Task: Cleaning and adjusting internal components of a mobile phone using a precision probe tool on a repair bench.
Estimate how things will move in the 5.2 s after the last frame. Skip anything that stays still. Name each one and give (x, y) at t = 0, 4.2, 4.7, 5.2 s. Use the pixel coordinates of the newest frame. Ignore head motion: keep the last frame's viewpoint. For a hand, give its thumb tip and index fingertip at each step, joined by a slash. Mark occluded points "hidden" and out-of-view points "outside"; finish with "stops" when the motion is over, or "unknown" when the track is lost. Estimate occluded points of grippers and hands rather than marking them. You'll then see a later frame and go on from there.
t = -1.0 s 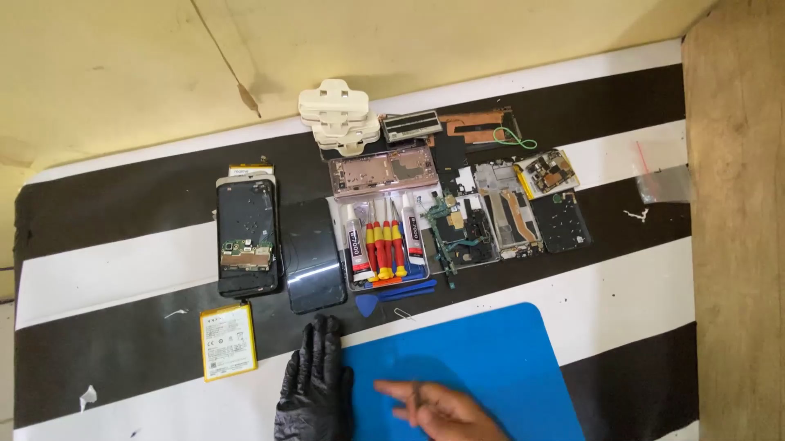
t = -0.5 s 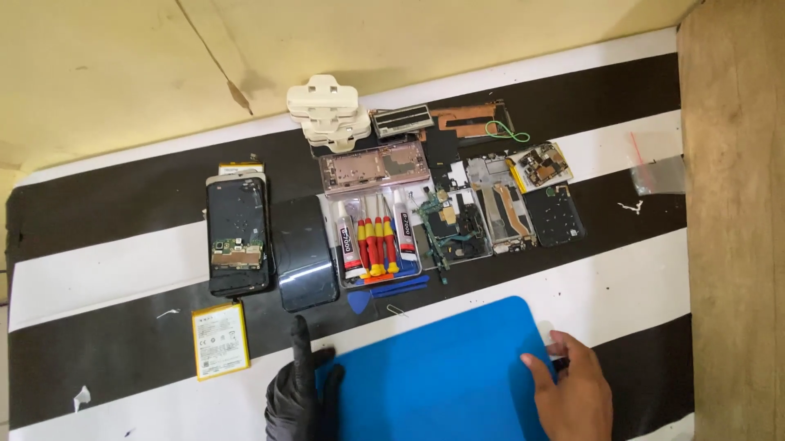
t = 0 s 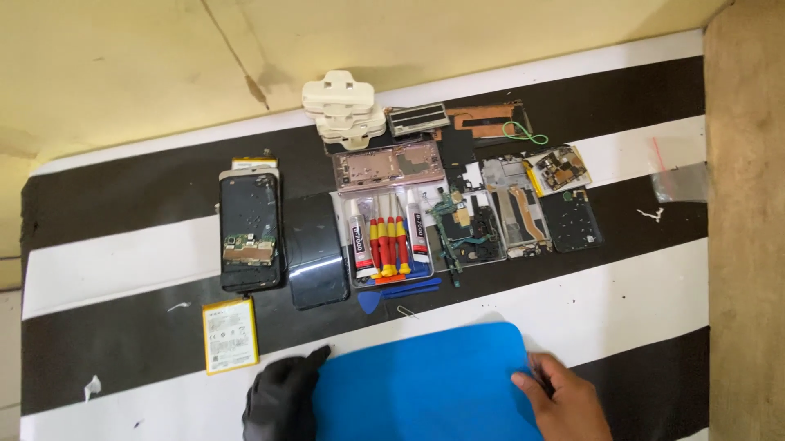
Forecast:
blue silicone repair mat: (423, 390) (424, 363) (428, 356) (428, 356)
metal tweezers: (541, 377) (551, 319) (540, 288) (549, 280)
right hand: (518, 374)/(518, 361) (528, 320)/(541, 300) (525, 293)/(530, 293) (537, 278)/(540, 278)

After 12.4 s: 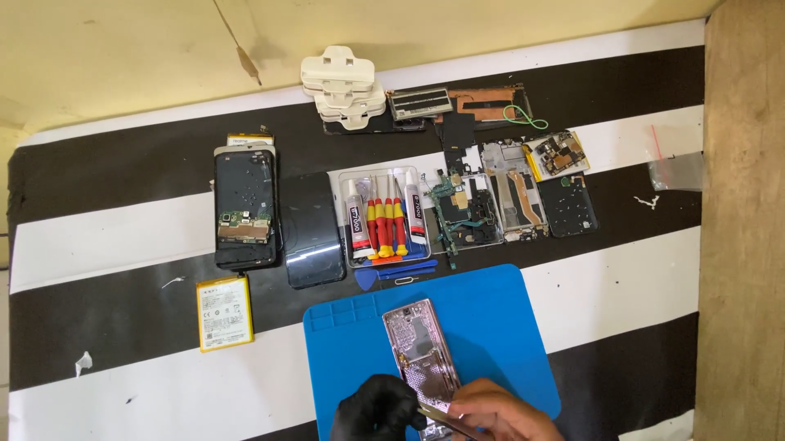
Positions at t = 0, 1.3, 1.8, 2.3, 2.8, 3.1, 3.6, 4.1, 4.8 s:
metal tweezers: (451, 421) (473, 324) (443, 279) (447, 280) (448, 279) (451, 279) (458, 284) stops
left hand: (413, 395)/(414, 401) (386, 336)/(379, 302) (362, 321)/(369, 302) (377, 338)/(384, 305) (369, 322)/(377, 303) (368, 319)/(373, 298) stops
right hand: outside/(447, 405) (472, 335)/(467, 337) (443, 290)/(441, 287) (446, 288)/(443, 286) (447, 288)/(442, 285) (452, 286)/(446, 287) (400, 319)/(396, 300) (386, 309)/(390, 310) (383, 311)/(391, 317)

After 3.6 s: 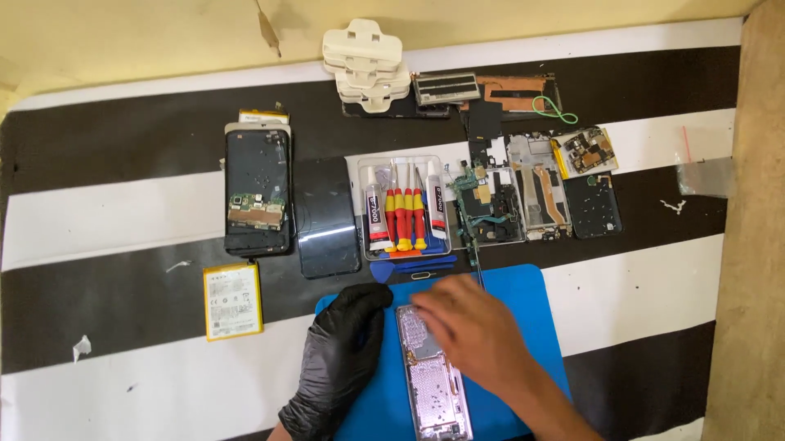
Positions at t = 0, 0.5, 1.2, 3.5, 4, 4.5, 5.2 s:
pink phone chassis: (434, 372) (434, 372) (434, 372) (434, 372) (432, 370) (424, 359) (426, 359)
left hand: (381, 316)/(388, 291) (379, 313)/(387, 293) (380, 314)/(388, 293) (387, 320)/(394, 299) (390, 332)/(387, 302) stops
right hand: (418, 318)/(414, 298) (403, 307)/(407, 308) (400, 309)/(409, 316) unknown

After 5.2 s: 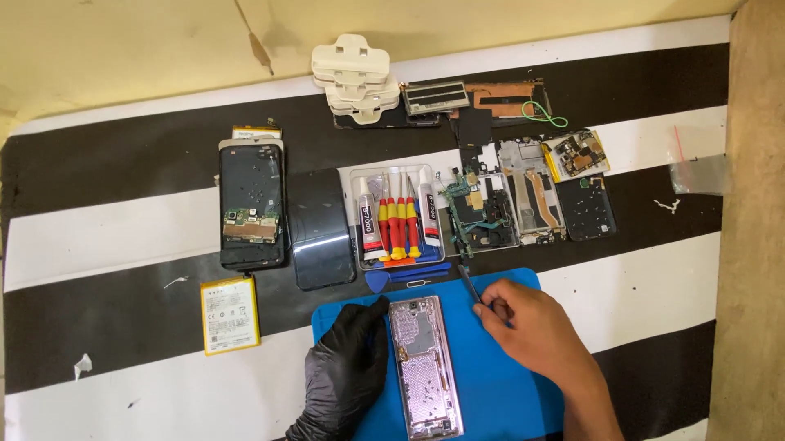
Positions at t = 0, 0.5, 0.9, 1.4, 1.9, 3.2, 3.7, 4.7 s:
metal tweezers: (473, 292) (513, 268) (510, 259) (400, 263) hidden hidden (440, 374) (440, 374)
right hand: (478, 311)/(486, 316) (506, 272)/(504, 268) (501, 268)/(500, 253) (386, 273)/(384, 259) (381, 279)/(375, 271) (364, 236)/(364, 221) (365, 246)/(364, 227) (368, 242)/(364, 212)

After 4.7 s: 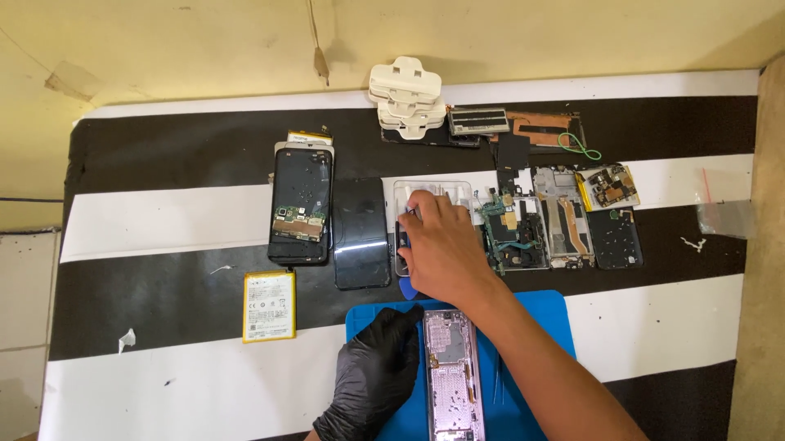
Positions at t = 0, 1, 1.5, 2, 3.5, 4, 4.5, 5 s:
thin metal probe tool: hidden (501, 327) (494, 314) (479, 312) (455, 317) (453, 315) (448, 325) (447, 339)
left hand: (417, 342)/(418, 310) (435, 352)/(427, 307) (458, 339)/(455, 331) (446, 317)/(446, 303) (442, 317)/(443, 321) (443, 316)/(443, 318) (441, 319)/(439, 318) (448, 322)/(445, 319)
right hand: (406, 252)/(405, 223) (531, 339)/(526, 336) (494, 323)/(496, 287) (490, 303)/(492, 271) (464, 323)/(446, 301) (462, 323)/(440, 302) (460, 332)/(434, 306) (458, 348)/(429, 325)

